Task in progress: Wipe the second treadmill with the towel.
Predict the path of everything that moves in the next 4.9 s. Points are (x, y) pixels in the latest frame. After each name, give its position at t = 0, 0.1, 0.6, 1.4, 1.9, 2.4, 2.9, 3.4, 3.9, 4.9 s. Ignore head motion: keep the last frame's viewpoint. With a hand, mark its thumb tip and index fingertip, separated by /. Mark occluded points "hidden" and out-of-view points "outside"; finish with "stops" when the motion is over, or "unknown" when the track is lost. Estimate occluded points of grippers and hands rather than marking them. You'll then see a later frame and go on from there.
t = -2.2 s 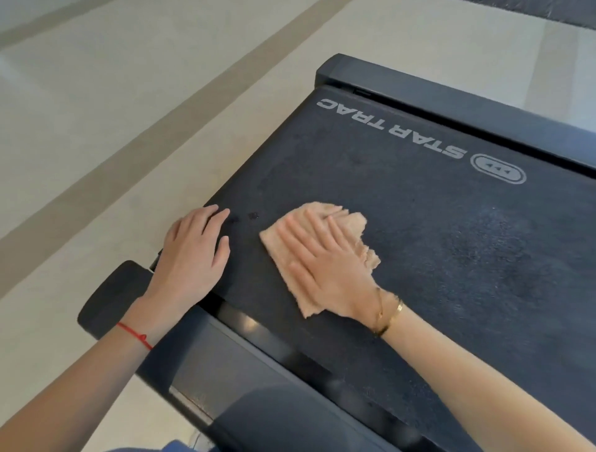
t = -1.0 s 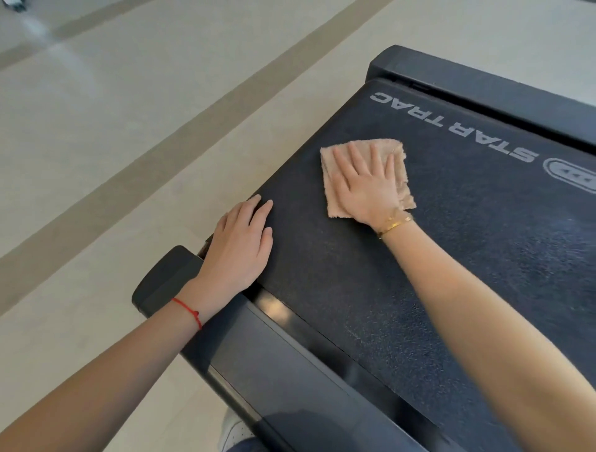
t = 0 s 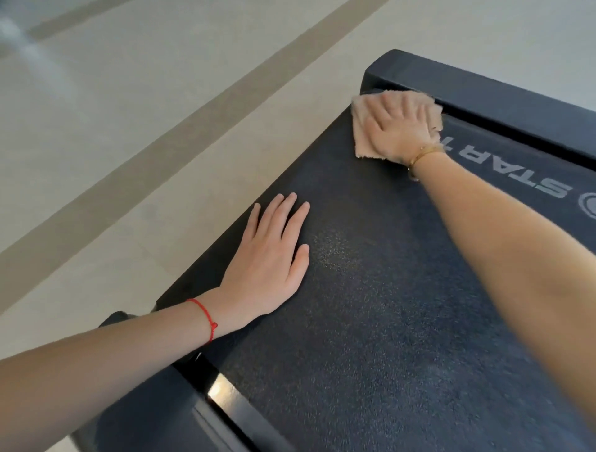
beige towel: (395, 125) (387, 117) (425, 145) (385, 322) (360, 396) (421, 344) (478, 173) (502, 163) (509, 176) (459, 424)
left hand: (303, 241)/(301, 203) (303, 241)/(301, 203) (305, 243)/(305, 204) (301, 245)/(303, 207) (300, 245)/(308, 209) (335, 238)/(342, 202) (361, 233)/(363, 196) (361, 234)/(362, 197) (360, 234)/(362, 197) (364, 255)/(367, 218)
right hand: (369, 116)/(371, 98) (355, 108)/(357, 94) (394, 137)/(400, 116) (353, 332)/(341, 284) (325, 410)/(311, 352) (383, 345)/(376, 296) (445, 159)/(452, 141) (468, 152)/(477, 134) (477, 165)/(481, 143) (424, 434)/(410, 368)

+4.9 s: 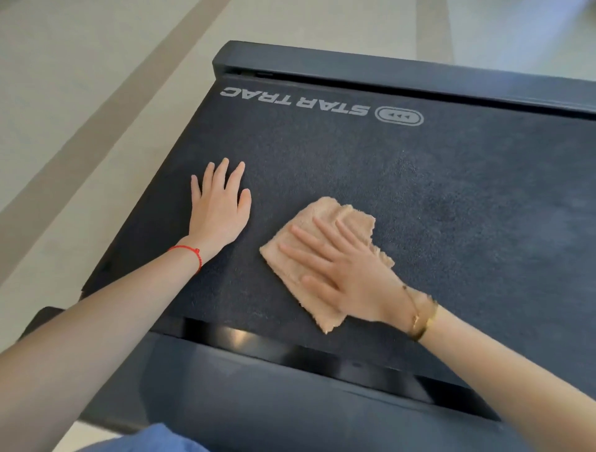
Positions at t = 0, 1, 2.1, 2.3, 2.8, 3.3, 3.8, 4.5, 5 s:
beige towel: (325, 259) (352, 248) (412, 161) (368, 138) (387, 109) (425, 131) (425, 187) (440, 226) (445, 238)
left hand: (243, 189)/(238, 163) (277, 189)/(274, 162) (307, 174)/(303, 148) (306, 175)/(303, 149) (307, 174)/(302, 148) (307, 174)/(303, 150) (307, 175)/(303, 152) (332, 206)/(331, 176) (332, 206)/(330, 176)
right hand: (306, 274)/(289, 242) (325, 255)/(318, 221) (388, 157)/(388, 136) (341, 133)/(342, 117) (361, 103)/(365, 90) (397, 127)/(397, 111) (403, 185)/(398, 159) (413, 222)/(411, 193) (421, 237)/(414, 207)

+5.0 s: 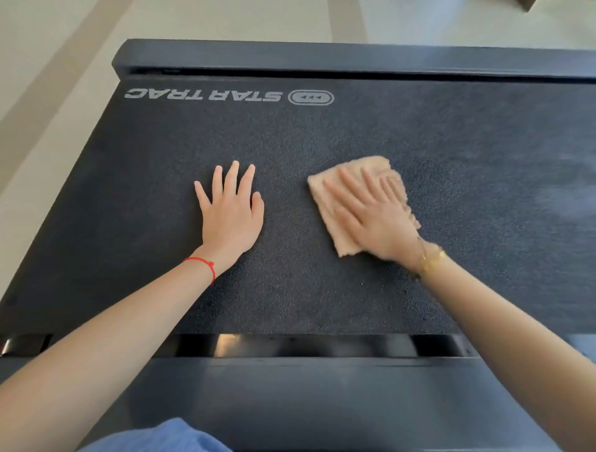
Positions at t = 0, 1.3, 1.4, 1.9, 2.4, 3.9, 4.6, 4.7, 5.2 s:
beige towel: (361, 204) (372, 170) (365, 176) (400, 238) (374, 244) (379, 111) (416, 195) (411, 210) (447, 226)
left hand: (254, 193)/(248, 164) (255, 194)/(248, 165) (255, 194)/(248, 165) (276, 180)/(270, 153) (290, 166)/(286, 140) (293, 167)/(286, 143) (305, 178)/(297, 155) (315, 185)/(307, 160) (335, 192)/(326, 164)
right hand: (339, 208)/(331, 181) (346, 166)/(345, 145) (335, 175)/(334, 151) (376, 241)/(368, 211) (354, 253)/(340, 222) (356, 112)/(350, 96) (394, 198)/(384, 171) (386, 215)/(375, 186) (422, 229)/(412, 198)

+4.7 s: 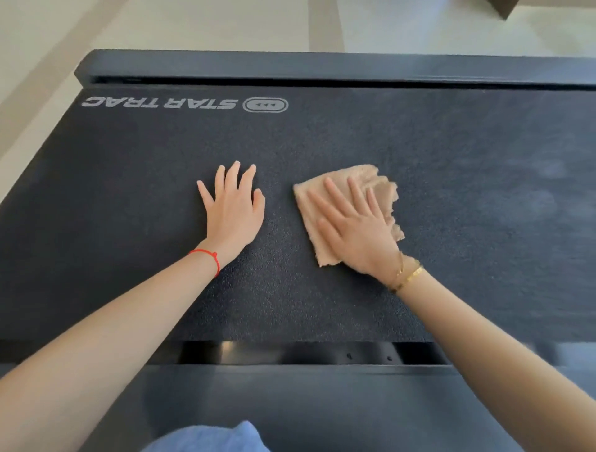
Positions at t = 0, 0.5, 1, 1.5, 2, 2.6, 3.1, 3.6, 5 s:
beige towel: (346, 214) (380, 231) (391, 236) (365, 237) (347, 215) (331, 160) (322, 103) (367, 122) (381, 247)
left hand: (255, 190)/(249, 165) (275, 197)/(267, 169) (276, 199)/(267, 170) (275, 199)/(267, 171) (274, 198)/(267, 169) (284, 182)/(276, 155) (287, 180)/(277, 154) (286, 181)/(277, 155) (289, 185)/(290, 161)
right hand: (321, 219)/(313, 191) (356, 233)/(348, 203) (370, 236)/(361, 208) (343, 243)/(332, 216) (323, 222)/(313, 194) (311, 162)/(302, 142) (298, 101)/(296, 87) (342, 121)/(341, 106) (353, 252)/(345, 221)

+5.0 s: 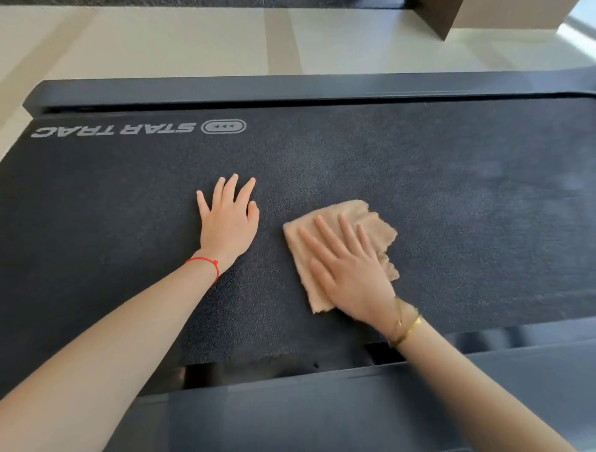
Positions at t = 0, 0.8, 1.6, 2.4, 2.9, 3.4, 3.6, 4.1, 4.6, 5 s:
beige towel: (340, 253) (353, 284) (374, 201) (341, 122) (363, 118) (362, 153) (371, 140) (390, 186) (398, 268) (405, 283)
left hand: (250, 201)/(249, 177) (252, 202)/(249, 173) (286, 193)/(277, 168) (288, 193)/(276, 169) (288, 192)/(277, 169) (288, 193)/(279, 169) (286, 193)/(277, 169) (287, 195)/(278, 173) (307, 209)/(295, 185) (309, 211)/(297, 187)
right hand: (314, 261)/(305, 232) (332, 295)/(320, 262) (357, 204)/(348, 181) (322, 120)/(319, 108) (343, 119)/(341, 106) (347, 156)/(336, 137) (348, 141)/(344, 126) (370, 190)/(361, 168) (387, 281)/(366, 251) (387, 299)/(367, 265)

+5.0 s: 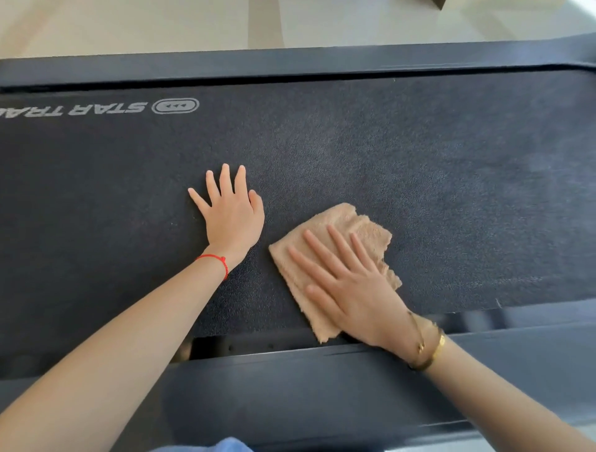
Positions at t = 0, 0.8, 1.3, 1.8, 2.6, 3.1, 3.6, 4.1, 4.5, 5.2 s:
beige towel: (333, 267) (348, 258) (363, 245) (391, 143) (330, 101) (383, 144) (414, 188) (465, 214) (458, 254) (462, 237)
left hand: (250, 193)/(239, 168) (250, 191)/(242, 165) (296, 180)/(293, 154) (303, 170)/(296, 145) (305, 170)/(297, 147) (304, 170)/(298, 147) (306, 170)/(299, 148) (343, 187)/(335, 161) stops
right hand: (312, 284)/(298, 249) (327, 271)/(314, 239) (339, 256)/(330, 223) (369, 140)/(367, 122) (309, 103)/(301, 89) (364, 148)/(353, 128) (392, 193)/(382, 168) (437, 216)/(430, 187) (441, 266)/(421, 233) (442, 243)/(427, 213)

